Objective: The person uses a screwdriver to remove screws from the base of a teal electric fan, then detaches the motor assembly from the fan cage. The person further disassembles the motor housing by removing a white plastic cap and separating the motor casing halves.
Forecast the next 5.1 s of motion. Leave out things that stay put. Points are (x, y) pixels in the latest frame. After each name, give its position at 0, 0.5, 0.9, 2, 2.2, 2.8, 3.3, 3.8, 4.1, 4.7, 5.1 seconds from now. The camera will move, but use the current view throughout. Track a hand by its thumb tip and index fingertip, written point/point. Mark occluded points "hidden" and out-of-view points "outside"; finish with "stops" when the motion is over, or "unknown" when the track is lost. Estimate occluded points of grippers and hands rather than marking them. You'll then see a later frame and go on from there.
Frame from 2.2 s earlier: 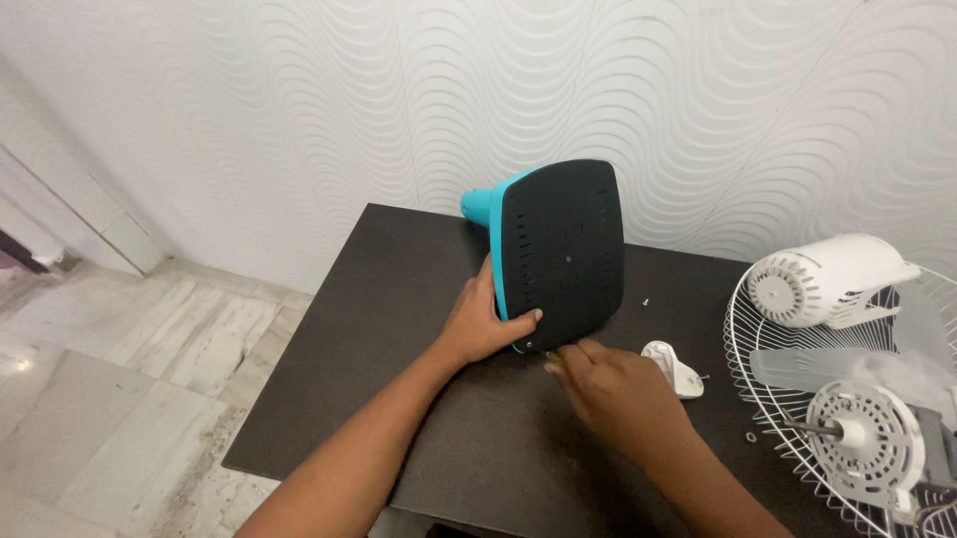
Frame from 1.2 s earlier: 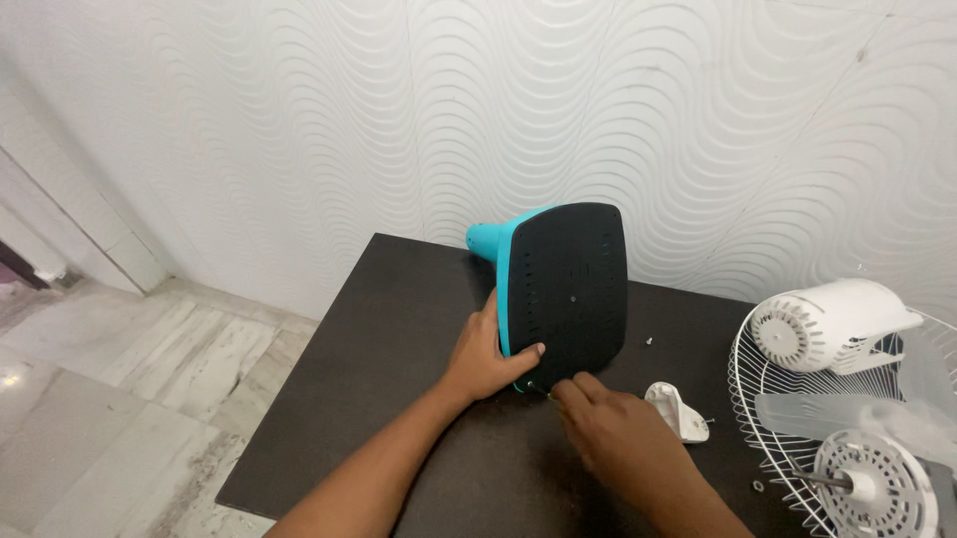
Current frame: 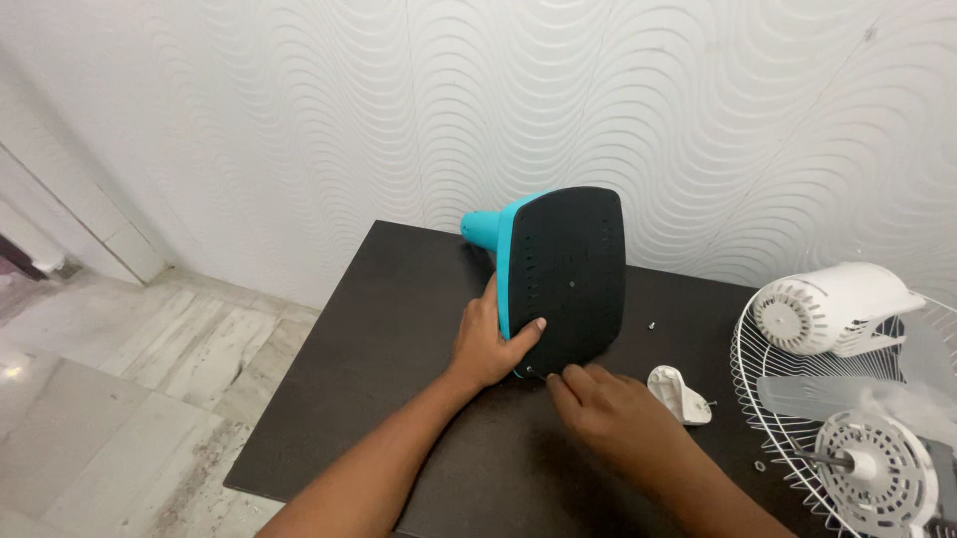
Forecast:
teal fan base with black bottom plate: (562, 281) (560, 280) (559, 278) (541, 279) (539, 279) (538, 279) (538, 279) (543, 280) (550, 276) (549, 270) (544, 277)
yellow-handled screwdriver: (550, 381) (549, 381) (559, 382) (593, 433) stops
small silver screw: (528, 369) (529, 362) (536, 358) (497, 348) stops
small silver screw: (652, 326) (652, 326) (652, 326) (652, 326) (652, 326) (645, 323) hidden hidden hidden (598, 368) (593, 361)
left hand: (542, 319)/(521, 264) (540, 311)/(523, 286) (536, 308)/(521, 284) (503, 285)/(503, 284) (502, 285)/(504, 283) (502, 285)/(501, 284) (501, 288)/(491, 279) (513, 311)/(502, 286) (517, 332)/(509, 281) (514, 318)/(491, 256) (517, 324)/(496, 268)
right hand: (572, 410)/(554, 379) (548, 398)/(551, 378) (548, 384)/(548, 386) (678, 336)/(679, 320) (664, 330)/(668, 312) (659, 333)/(650, 312) (637, 325)/(633, 318) (637, 336)/(645, 327) (628, 321)/(634, 313) (599, 372)/(597, 358) (593, 369)/(594, 357)

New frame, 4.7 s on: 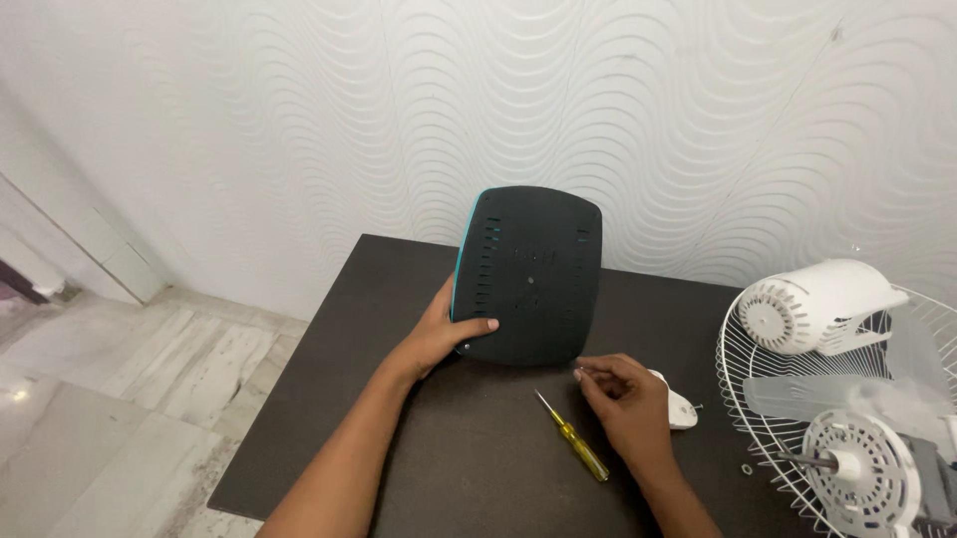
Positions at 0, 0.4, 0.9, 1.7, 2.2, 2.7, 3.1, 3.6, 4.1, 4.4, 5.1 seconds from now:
yellow-handled screwdriver: (573, 436) (573, 436) (573, 436) (573, 436) (580, 422) (598, 364) (599, 367) (586, 362) (581, 362) (582, 362) (589, 371)
small silver screw: (577, 372) (573, 366) (573, 363) (571, 367) (560, 339) (563, 340) (563, 346) stops
left hand: (493, 326)/(472, 265) (497, 332)/(476, 276) (504, 337)/(484, 278) (506, 339)/(486, 278) (493, 314)/(469, 265) (494, 316)/(474, 265) (496, 318)/(479, 265) (496, 320)/(476, 266) (497, 321)/(485, 270) stops
right hand: (579, 376)/(577, 363) (574, 374)/(575, 362) (574, 373)/(574, 362) (570, 371)/(579, 371) (566, 422)/(577, 408) (593, 372)/(592, 353) (593, 369)/(593, 357) (588, 366)/(592, 365) (581, 368)/(613, 383) (583, 370)/(607, 369) (589, 375)/(606, 367)

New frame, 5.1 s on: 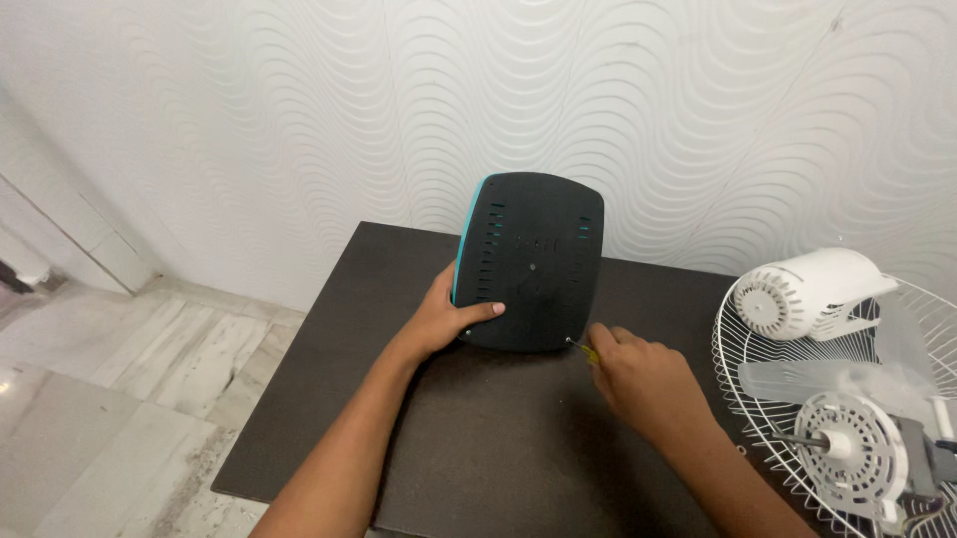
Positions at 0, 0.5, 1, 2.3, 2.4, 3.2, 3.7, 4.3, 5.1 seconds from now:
small silver screw: (568, 339) (567, 341) (569, 338) (569, 345) (569, 345) (568, 342) (585, 353) (577, 348) (573, 351)
left hand: (503, 310)/(488, 256) (501, 310)/(490, 259) (501, 311)/(489, 256) (502, 316)/(492, 260) (502, 315)/(493, 259) (503, 319)/(496, 258) (505, 315)/(502, 273) stops
right hand: (590, 361)/(607, 353) (578, 360)/(603, 361) (594, 366)/(591, 341) (586, 361)/(598, 356) (586, 365)/(598, 353) (596, 373)/(600, 369) (608, 370)/(597, 351) (594, 369)/(586, 351) (581, 360)/(582, 355)

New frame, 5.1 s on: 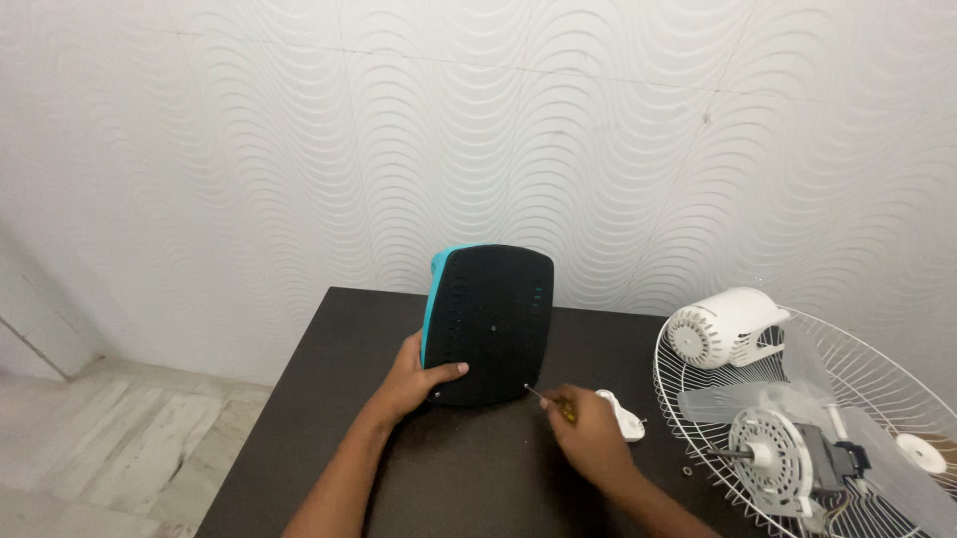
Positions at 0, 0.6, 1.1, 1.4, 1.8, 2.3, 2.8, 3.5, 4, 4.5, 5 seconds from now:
teal fan base with black bottom plate: (489, 326) (486, 332) (487, 327) (481, 327) (485, 325) (490, 321) (484, 317) (465, 313) (457, 313) (471, 307) (495, 317)
yellow-handled screwdriver: (562, 405) (541, 432) (550, 427) stops
white plastic cap: (624, 418) (624, 418) (624, 418) (624, 418) (592, 412) (585, 374) stops
small silver screw: (526, 386) (448, 355) stops
small silver screw: (644, 420) (644, 420) (644, 420) (644, 420) (644, 420) (644, 420) (624, 422) (596, 424) (579, 418) (563, 413) (546, 407)
left hand: (466, 368)/(464, 331) (454, 368)/(451, 320) (423, 324)/(408, 284) (441, 340)/(428, 309) (448, 354)/(427, 303) (448, 359)/(428, 302) (443, 342)/(414, 300) (412, 334)/(400, 281) (437, 346)/(410, 304) (452, 343)/(411, 308) (477, 359)/(451, 327)
right hand: (546, 402)/(547, 398) (537, 436)/(540, 411) (542, 431)/(547, 411) (560, 420)/(560, 398) (608, 439)/(593, 402) (646, 390)/(634, 373) (664, 429)/(659, 420) (594, 429)/(602, 417) (557, 425)/(563, 418) (552, 425)/(552, 410) (548, 419)/(547, 404)

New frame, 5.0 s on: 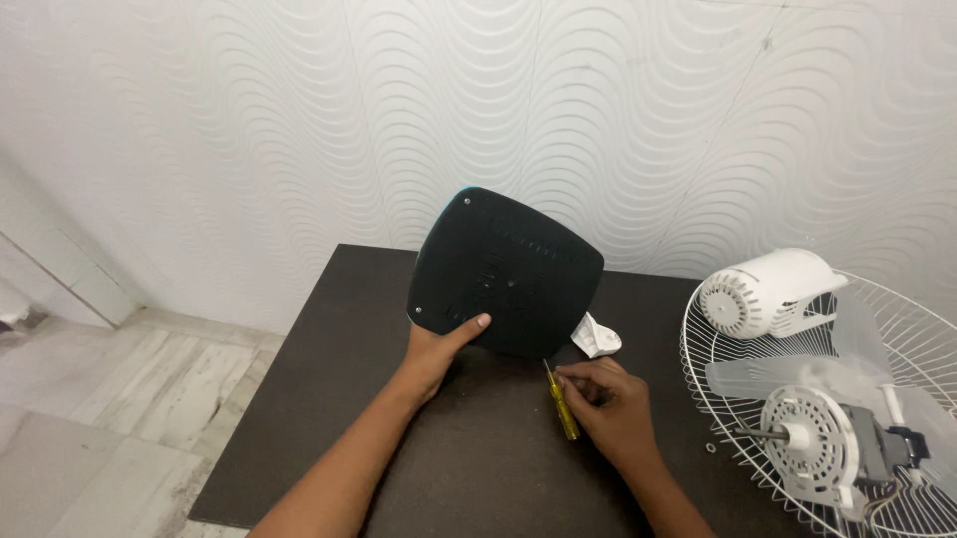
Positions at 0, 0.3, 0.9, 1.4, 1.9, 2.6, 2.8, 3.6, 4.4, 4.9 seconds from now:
teal fan base with black bottom plate: (505, 275) (515, 281) (521, 283) (526, 284) (528, 285) (526, 288) (525, 287) (498, 266) stops
yellow-handled screwdriver: (559, 399) (559, 399) (559, 399) (559, 399) (559, 399) (559, 399) (559, 399) (555, 392) (573, 370) (573, 372)
small silver screw: (558, 371) (559, 368) (562, 364) (561, 364) (563, 366) (561, 367) (560, 366) (538, 343) stops
left hand: (484, 319)/(458, 285) (497, 327)/(479, 295) (501, 330)/(484, 297) (506, 332)/(490, 302) (508, 334)/(493, 301) (506, 334)/(494, 304) (506, 333)/(494, 303) (482, 312)/(462, 279) (487, 313)/(458, 279) (489, 314)/(468, 286)
right hand: (560, 382)/(559, 367) (566, 378)/(563, 366) (567, 374)/(567, 363) (562, 372)/(565, 363) (564, 376)/(567, 364) (562, 377)/(567, 364) (559, 374)/(564, 367) (544, 406)/(561, 387) (568, 378)/(570, 361) (568, 379)/(571, 364)

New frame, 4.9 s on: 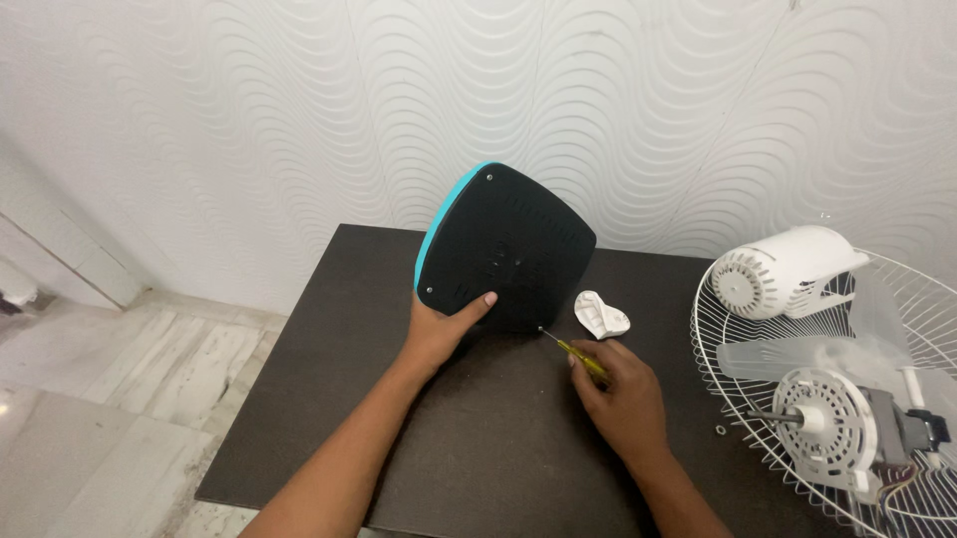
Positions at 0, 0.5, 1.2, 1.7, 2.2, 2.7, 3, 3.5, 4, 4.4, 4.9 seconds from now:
right hand: (573, 363)/(576, 348) (571, 367)/(587, 352) (568, 359)/(582, 355) (568, 370)/(585, 354) (563, 368)/(584, 374) (562, 365)/(580, 371) (560, 371)/(580, 378) (559, 369)/(573, 365) (557, 378)/(575, 358) (560, 372)/(577, 370) (560, 369)/(579, 369)

